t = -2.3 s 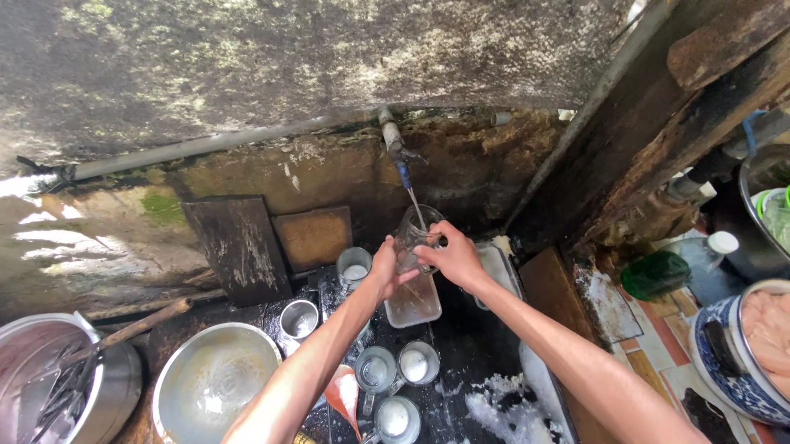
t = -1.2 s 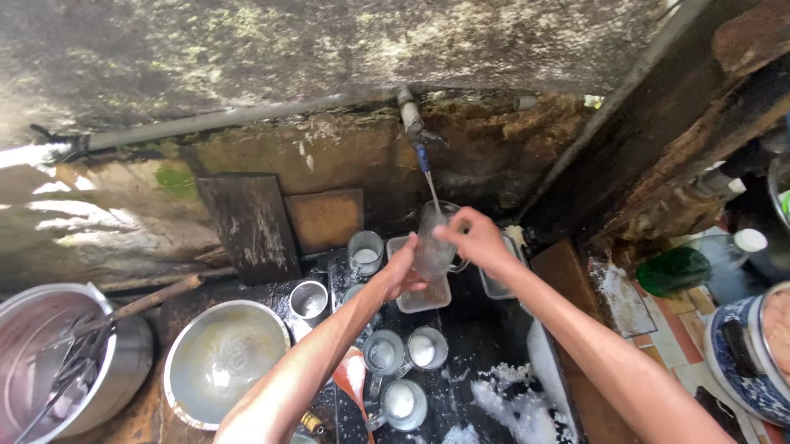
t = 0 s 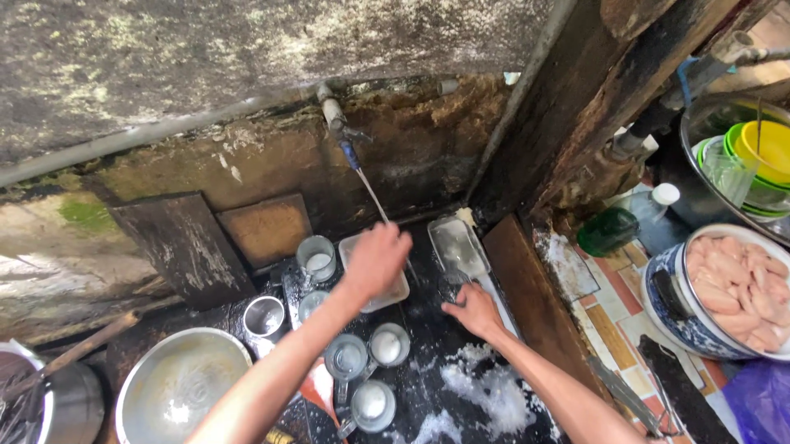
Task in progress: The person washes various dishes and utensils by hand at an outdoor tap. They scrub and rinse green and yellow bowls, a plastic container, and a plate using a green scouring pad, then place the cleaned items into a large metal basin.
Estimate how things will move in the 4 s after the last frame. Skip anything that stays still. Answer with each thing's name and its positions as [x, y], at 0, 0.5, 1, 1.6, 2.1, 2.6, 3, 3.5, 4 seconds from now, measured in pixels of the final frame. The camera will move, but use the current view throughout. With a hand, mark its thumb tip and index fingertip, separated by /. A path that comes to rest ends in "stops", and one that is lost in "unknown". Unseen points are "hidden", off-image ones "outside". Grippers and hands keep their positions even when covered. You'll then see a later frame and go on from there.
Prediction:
clear glass mug: [454, 289] [462, 302] [488, 301] stops
large steel basin with stacked dishes: [738, 160] [738, 160] [738, 160] [738, 160] [780, 176] [771, 171] outside outside outside
yellow plastic bowl: [765, 150] [765, 150] [765, 150] [765, 150] [765, 150] [775, 147] [781, 159] outside [789, 151]
metal spoon: [758, 130] [758, 130] [758, 130] [758, 130] [758, 130] [754, 133] [764, 141] [778, 151] [773, 139]
left hand: [402, 249]/[402, 243] [368, 131]/[366, 126] [510, 248]/[521, 240] [737, 252]/[719, 219] [783, 263]/[788, 235] [764, 257]/[738, 232] [755, 239]/[732, 221] [744, 219]/[697, 191] [717, 201]/[673, 175]
right hand: [444, 307]/[459, 303] [461, 318]/[468, 309] [599, 264]/[591, 262] outside outside outside outside outside outside

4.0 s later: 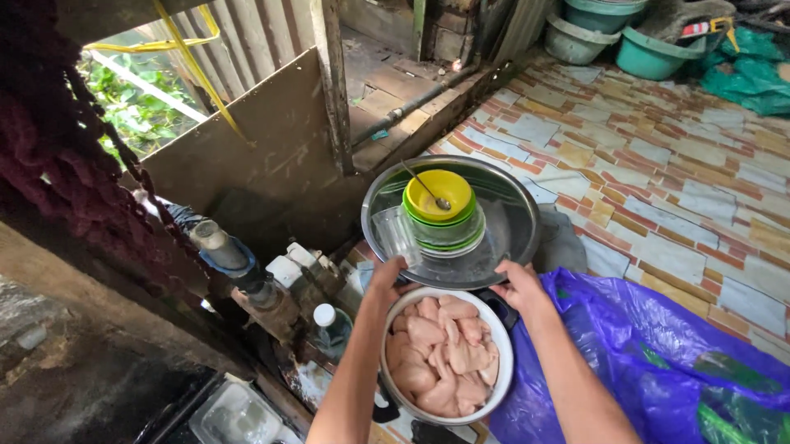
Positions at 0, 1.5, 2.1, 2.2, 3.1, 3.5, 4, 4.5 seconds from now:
large steel basin with stacked dishes: [451, 222] outside outside outside outside outside outside outside
yellow plastic bowl: [438, 195] outside outside outside outside outside outside outside
metal spoon: [427, 189] outside outside outside outside outside outside outside
left hand: [407, 266]/[377, 251] outside unknown
right hand: [493, 268]/[510, 262] outside/[441, 389] outside outside outside outside outside outside

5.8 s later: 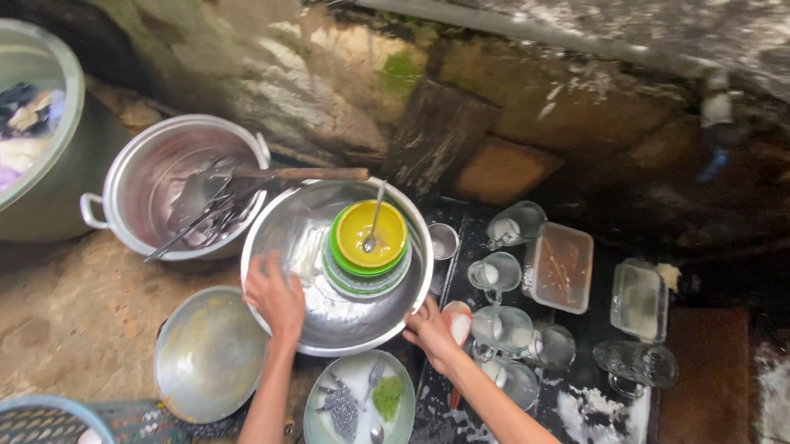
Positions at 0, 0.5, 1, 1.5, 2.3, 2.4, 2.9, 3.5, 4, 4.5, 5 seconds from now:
yellow plastic bowl: [372, 233] [371, 239] [371, 239] [371, 239] [371, 239] [371, 239] [371, 239] [371, 239] [371, 239] [366, 250] [210, 353]
metal spoon: [375, 218] [384, 218] [390, 210] [397, 228] [412, 275] [423, 264] [409, 346] [410, 388] hidden hidden hidden
green scouring pad: [388, 397] [388, 397] [388, 397] [385, 379] [462, 266] [446, 262] [421, 321] [424, 354] [418, 347] [425, 359] [393, 365]
left hand: [292, 275]/[275, 252] [347, 243]/[339, 228] [390, 245]/[381, 223] [381, 257]/[385, 256] [434, 262]/[440, 244] [426, 289]/[434, 263] [411, 364]/[417, 377] [403, 388]/[388, 417] [350, 316]/[334, 309] [344, 280]/[334, 284] [193, 412]/[181, 428]
right hand: [407, 315]/[408, 292] [543, 353]/[523, 331] outside [380, 408]/[374, 403] [447, 258]/[457, 235] [424, 256]/[436, 245] [415, 315]/[411, 327] [419, 316]/[421, 331] [408, 345]/[410, 337] [418, 350]/[410, 344] [379, 349]/[377, 344]

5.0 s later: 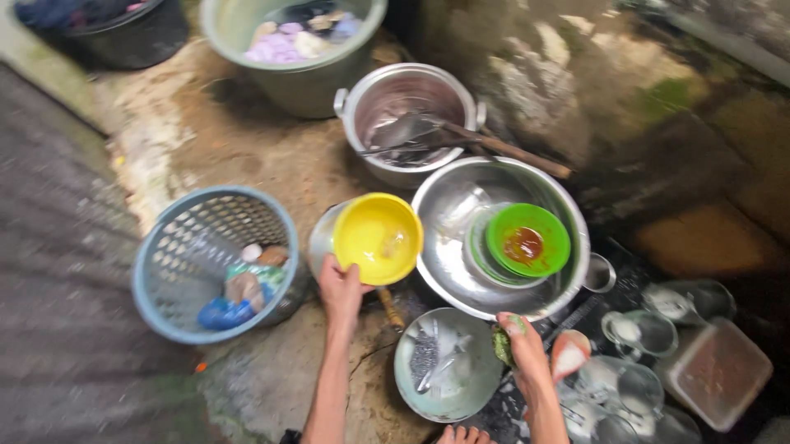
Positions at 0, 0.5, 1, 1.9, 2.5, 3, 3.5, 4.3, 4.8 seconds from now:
yellow plastic bowl: [378, 238] [186, 255] [472, 286] [462, 279] [525, 320] [521, 341] [535, 346] [515, 328] [525, 338]
green scouring pad: [505, 340] [481, 339] [534, 310] [460, 373] [505, 315] [516, 317] [564, 308] [554, 318] [569, 324]
left hand: [356, 268]/[345, 272] [180, 296]/[191, 312] [438, 310]/[425, 290] [434, 274]/[431, 252] [499, 294]/[504, 272] [501, 298]/[507, 288] [519, 303]/[521, 294] [503, 296]/[509, 286] [536, 310]/[532, 327]
right hand: [503, 319]/[499, 315] [476, 326]/[482, 320] [548, 302]/[557, 292] [470, 378]/[460, 370] [501, 317]/[502, 296] [505, 321]/[508, 311] [531, 322]/[531, 317] [550, 322]/[551, 320] [545, 312]/[529, 306]

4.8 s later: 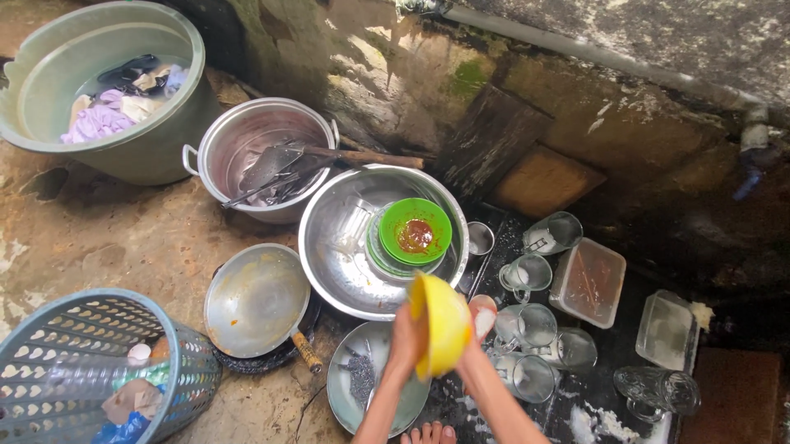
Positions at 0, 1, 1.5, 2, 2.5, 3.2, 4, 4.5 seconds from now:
yellow plastic bowl: [439, 324] [429, 287] [610, 377] [600, 415] stops
green bowl with red sauce stain: [415, 231] [415, 231] [415, 231] [415, 231] [415, 231] [409, 236] [516, 219] [654, 228]
green scouring pad: [458, 301] [482, 302] [577, 416] [680, 440] [434, 293] [397, 298] [708, 256] outside
left hand: [431, 299]/[436, 315] [432, 269]/[417, 270] [618, 335]/[609, 318] [607, 359]/[618, 343] [365, 270]/[366, 262] [385, 249]/[378, 248] [488, 233]/[479, 211] [641, 206]/[628, 202]
right hand: [445, 295]/[430, 296] [479, 291]/[480, 273] [618, 399]/[608, 377] outside/[706, 441] [434, 296]/[445, 275] [401, 302]/[392, 288] [729, 229]/[727, 221] outside

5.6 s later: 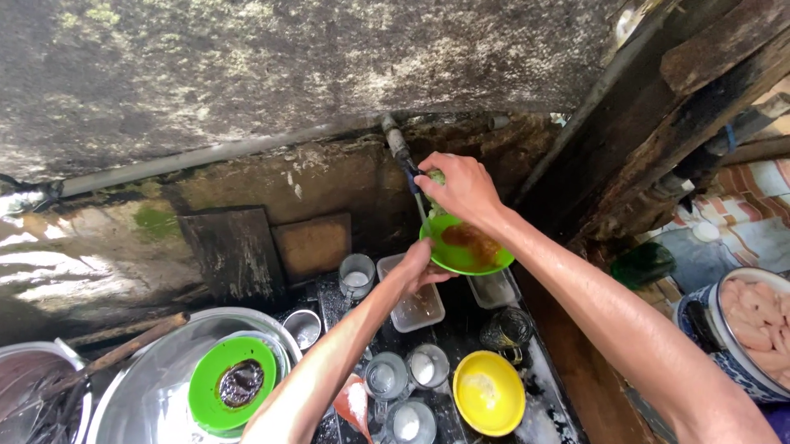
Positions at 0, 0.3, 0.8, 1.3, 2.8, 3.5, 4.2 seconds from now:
green bowl with red sauce stain: [467, 244] [449, 248] [430, 251] [439, 228] [429, 226] [193, 325] [248, 392]
green scouring pad: [436, 187] [434, 187] [449, 174] [484, 213] [433, 145] outside [307, 433]
left hand: [438, 242]/[439, 246] [421, 238]/[427, 252] [401, 240]/[404, 256] [416, 224]/[421, 243] [422, 227]/[404, 206] [178, 385]/[127, 355] [224, 431]/[207, 421]
right hand: [420, 178]/[421, 168] [419, 177]/[420, 166] [433, 156]/[431, 149] [463, 190]/[461, 182] [429, 157]/[437, 145] outside [302, 433]/[290, 418]

